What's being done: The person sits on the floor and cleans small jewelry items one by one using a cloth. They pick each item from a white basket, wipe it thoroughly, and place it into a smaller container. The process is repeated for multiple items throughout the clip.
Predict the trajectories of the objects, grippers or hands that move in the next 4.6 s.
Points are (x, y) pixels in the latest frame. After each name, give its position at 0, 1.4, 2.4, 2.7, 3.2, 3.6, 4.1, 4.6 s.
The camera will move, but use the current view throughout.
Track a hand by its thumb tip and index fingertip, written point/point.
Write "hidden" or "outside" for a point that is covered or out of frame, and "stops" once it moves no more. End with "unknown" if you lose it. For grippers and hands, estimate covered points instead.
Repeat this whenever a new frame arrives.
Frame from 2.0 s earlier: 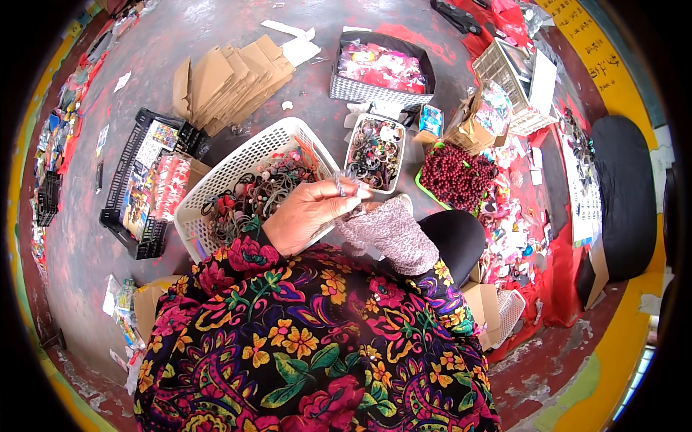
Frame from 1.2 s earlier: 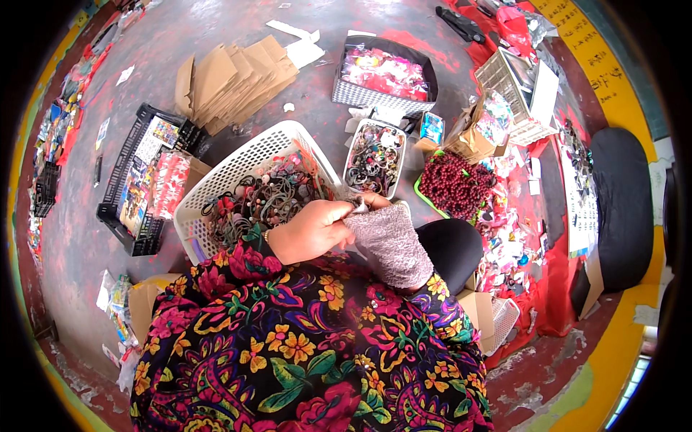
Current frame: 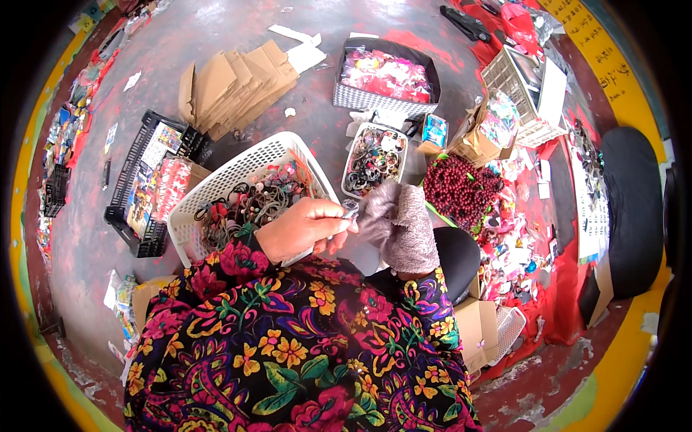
mauve knitted cloth: (402, 225) (404, 251) (412, 224) (425, 165) (420, 187) (397, 206) (404, 212) (401, 210)
purplish hair tie with charm: (350, 210) (288, 207) hidden hidden hidden hidden hidden hidden
cream hair tie with flower charm: hidden hidden hidden hidden hidden hidden (274, 204) (254, 206)
left hand: (344, 225)/(352, 235) (286, 212)/(288, 231) (279, 225)/(290, 223) (252, 211)/(264, 211) (226, 199)/(238, 198) (243, 203)/(249, 198) (261, 204)/(265, 198) (241, 199)/(243, 195)
right hand: (373, 210)/(380, 197) (378, 246)/(379, 239) (385, 205)/(390, 197) (405, 142)/(405, 145) (400, 173)/(406, 171) (417, 165)/(387, 171) (418, 173)/(389, 180) (415, 172)/(391, 182)

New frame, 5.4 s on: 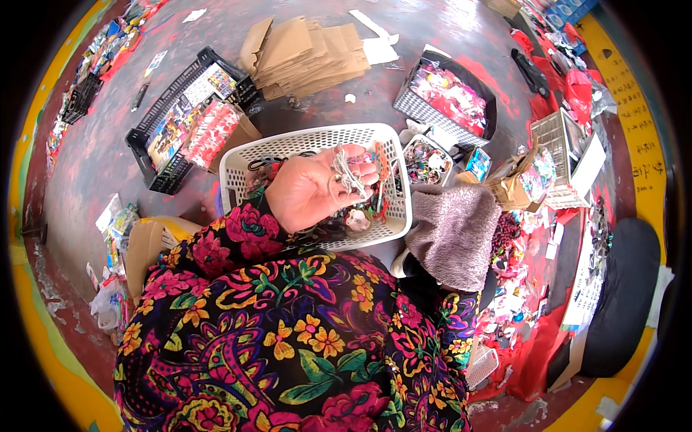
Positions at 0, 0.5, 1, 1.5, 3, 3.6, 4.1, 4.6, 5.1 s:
mauve knitted cloth: (452, 232) (440, 234) (422, 248) (439, 253) (443, 244) (444, 256) (452, 264) (446, 263) (443, 266)
cream hair tie with flower charm: (348, 173) (356, 183) (397, 195) (403, 211) (414, 232) (416, 222) (408, 214) (407, 232) (406, 221)
left hand: (342, 165)/(363, 156) (356, 189)/(362, 165) (393, 206)/(404, 186) (399, 216)/(409, 205) (408, 222)/(413, 227) (404, 218)/(412, 219) (403, 217)/(411, 204) (405, 223)/(411, 217) (402, 222)/(410, 207)
right hand: (430, 222)/(424, 195) (419, 222)/(421, 198) (401, 205)/(401, 191) (405, 232)/(405, 216) (412, 218)/(425, 203) (417, 224)/(417, 222) (427, 229)/(434, 218) (416, 238)/(422, 235) (414, 234)/(416, 220)

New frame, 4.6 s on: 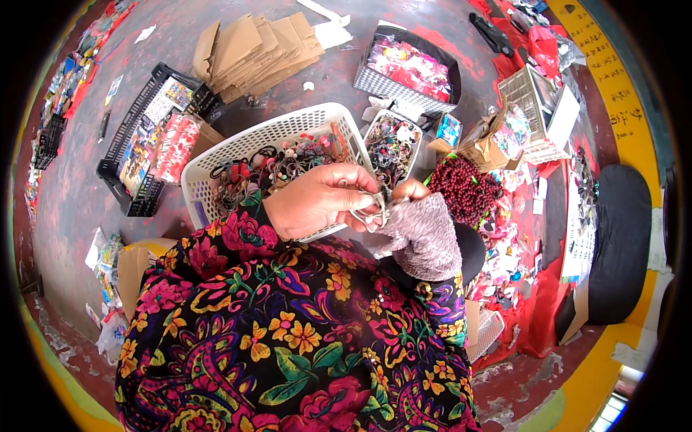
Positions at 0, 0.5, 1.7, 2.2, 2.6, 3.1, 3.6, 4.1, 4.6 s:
left hand: (368, 200)/(375, 193) (365, 200)/(372, 183) (361, 220)/(371, 215) (356, 196)/(370, 195) (364, 204)/(370, 202) (367, 207)/(373, 206) (360, 215)/(366, 215) (364, 214)/(363, 219) (365, 217)/(371, 213)
right hand: (382, 214)/(390, 209) (380, 209)/(380, 195) (391, 214)/(395, 200) (387, 218)/(384, 184) (370, 207)/(367, 192) (371, 210)/(380, 186) (385, 205)/(385, 180) (376, 210)/(382, 197) (390, 192)/(382, 192)

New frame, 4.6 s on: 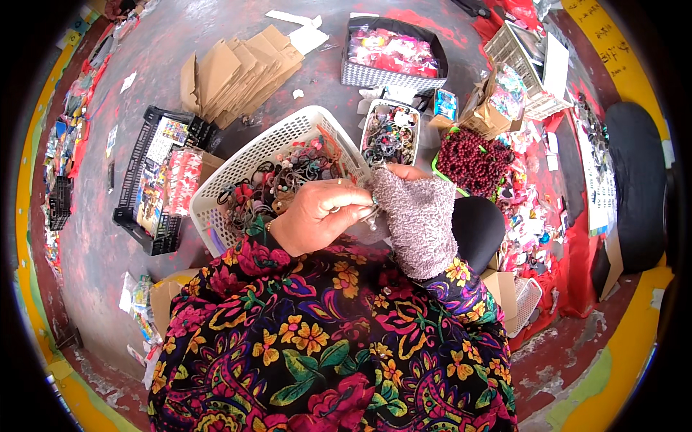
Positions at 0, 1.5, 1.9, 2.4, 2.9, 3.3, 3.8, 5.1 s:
mauve knitted cloth: (415, 220) (415, 224) (417, 202) (417, 219) (428, 207) (415, 229) (428, 216) (416, 210)
cream hair tie with flower charm: (371, 211) (360, 201) (354, 183) (366, 190) (360, 184) (358, 187) (353, 189) (370, 203)
left hand: (364, 209)/(368, 203) (361, 204)/(365, 201) (337, 178)/(349, 177) (356, 190)/(362, 196) (354, 194)/(357, 181) (360, 205)/(359, 187) (338, 195)/(344, 184) (365, 200)/(371, 200)
right hand: (381, 179)/(376, 181) (370, 202)/(373, 185) (384, 190)/(388, 165) (372, 194)/(374, 183) (392, 189)/(401, 165) (367, 203)/(373, 196) (411, 175)/(408, 162) (382, 202)/(378, 182)

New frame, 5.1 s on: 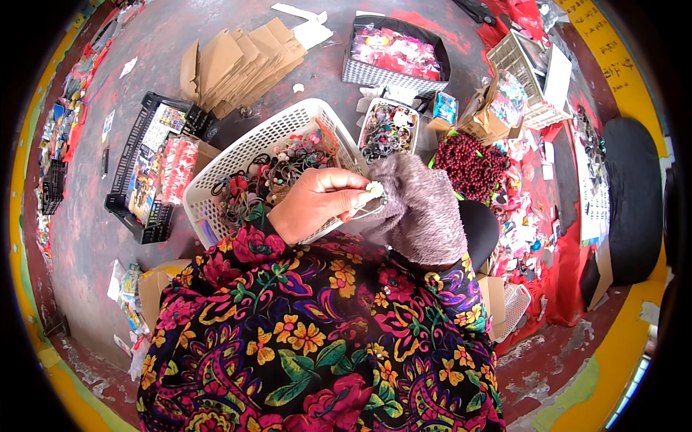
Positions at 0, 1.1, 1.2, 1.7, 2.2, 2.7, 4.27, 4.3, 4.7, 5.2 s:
mauve knitted cloth: (416, 210) (413, 222) (412, 214) (410, 219) (419, 209) (410, 223) (419, 218) stops
cream hair tie with flower charm: (370, 200) (367, 208) (364, 202) (363, 189) (369, 174) (364, 172) (372, 186) (370, 192) (371, 184) (370, 186)
left hand: (365, 196)/(370, 197) (362, 205)/(362, 211) (360, 197)/(361, 206) (359, 185)/(364, 190) (355, 180)/(369, 172) (364, 199)/(370, 177) (365, 197)/(366, 176) (366, 197)/(369, 175) (359, 180)/(371, 166) (366, 190)/(370, 181)
right hand: (383, 199)/(379, 179) (375, 189)/(380, 181) (375, 194)/(385, 176) (376, 183)/(373, 182) (396, 197)/(398, 169) (370, 186)/(371, 179) (381, 189)/(376, 179) (381, 187)/(377, 178) (375, 186)/(375, 169) (386, 177)/(385, 169)

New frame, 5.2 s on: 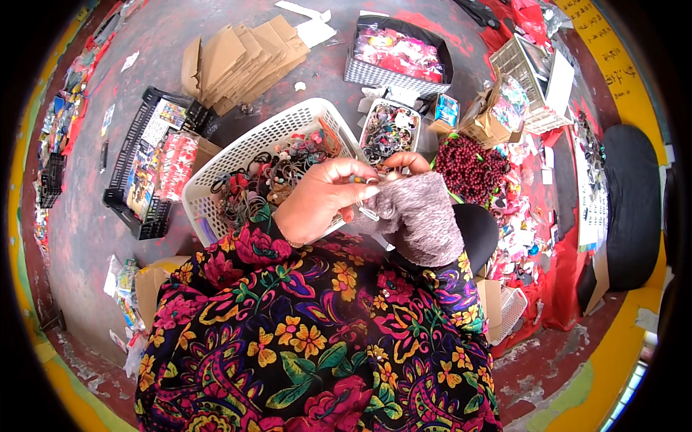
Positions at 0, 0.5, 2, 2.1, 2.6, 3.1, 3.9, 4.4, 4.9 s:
mauve knitted cloth: (419, 216) (427, 214) (417, 218) (421, 212) (416, 224) (429, 220) (450, 208) (424, 224) (424, 223)
cream hair tie with flower charm: (373, 188) (380, 195) (380, 197) (376, 198) (367, 181) (372, 188) (370, 186) (373, 201) (381, 207)
left hand: (369, 192)/(373, 183) (369, 188)/(376, 176) (373, 189)/(377, 191) (366, 184)/(371, 186) (366, 183)/(370, 175) (362, 179)/(366, 180) (353, 166)/(359, 170) (371, 192)/(373, 192) (371, 190)/(375, 192)
right hand: (389, 179)/(388, 170) (401, 180)/(390, 172) (398, 179)/(390, 180) (403, 184)/(402, 178) (373, 192)/(375, 169) (391, 194)/(386, 190) (439, 175)/(424, 166) (383, 211)/(378, 201) (391, 220)/(386, 196)

